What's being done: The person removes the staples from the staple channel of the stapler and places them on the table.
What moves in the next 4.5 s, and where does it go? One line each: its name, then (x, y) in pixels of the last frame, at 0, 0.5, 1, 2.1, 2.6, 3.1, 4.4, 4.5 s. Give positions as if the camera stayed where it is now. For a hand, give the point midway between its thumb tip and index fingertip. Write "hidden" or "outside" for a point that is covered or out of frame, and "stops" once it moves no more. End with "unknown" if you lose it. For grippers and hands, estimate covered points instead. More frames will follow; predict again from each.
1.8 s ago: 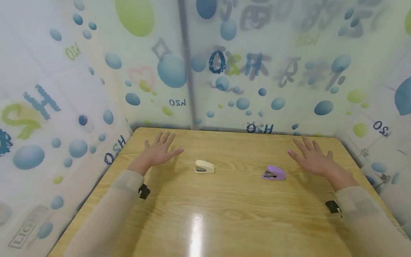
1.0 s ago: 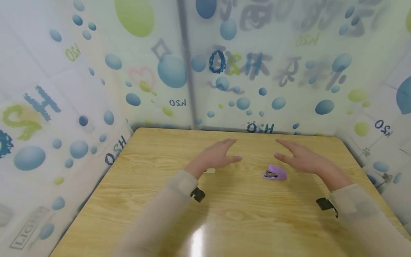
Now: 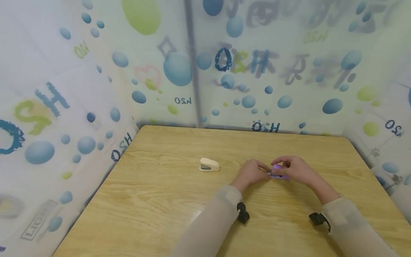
purple stapler: (279, 173) (278, 172) (278, 172) (281, 173) (282, 173) (286, 173) (291, 173) (290, 174)
right hand: (269, 168) (269, 168) (270, 167) (277, 164) (282, 163) (291, 164) (300, 157) (291, 159)

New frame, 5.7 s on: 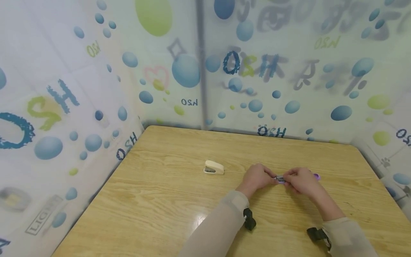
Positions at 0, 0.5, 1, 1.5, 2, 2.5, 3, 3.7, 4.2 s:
purple stapler: (284, 181) (283, 180) (293, 181) (298, 180) stops
silver staple strip: (281, 178) (280, 177) (292, 167) (325, 168) (322, 185) stops
left hand: (274, 180) (274, 180) (274, 180) (274, 180) (273, 181) (274, 180) (274, 180) (221, 154) (195, 161)
right hand: (280, 176) (278, 175) (290, 166) (325, 167) (319, 184) (319, 186) (320, 187) (288, 144) (215, 146)

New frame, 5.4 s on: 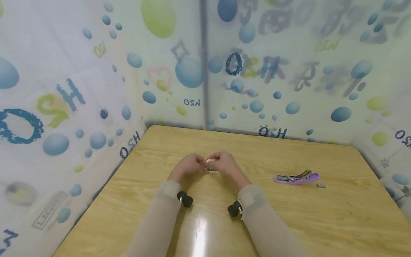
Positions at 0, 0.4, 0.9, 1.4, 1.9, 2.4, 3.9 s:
right hand: (203, 161) (203, 162) (204, 161) (205, 159) (213, 157) (222, 159) (212, 161)

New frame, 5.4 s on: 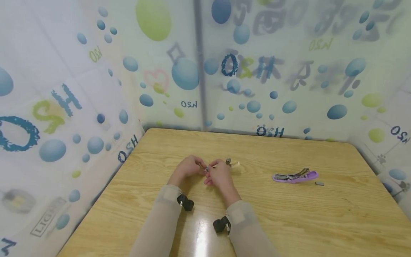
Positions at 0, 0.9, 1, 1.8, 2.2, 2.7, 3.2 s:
cream stapler: (232, 166) (234, 166) (236, 167) (223, 169) stops
silver staple strip: (208, 168) (209, 162) (209, 160) (238, 152) (244, 166) (242, 171) (241, 172)
right hand: (205, 166) (204, 161) (204, 159) (236, 151) (243, 166) (242, 171) (241, 173)

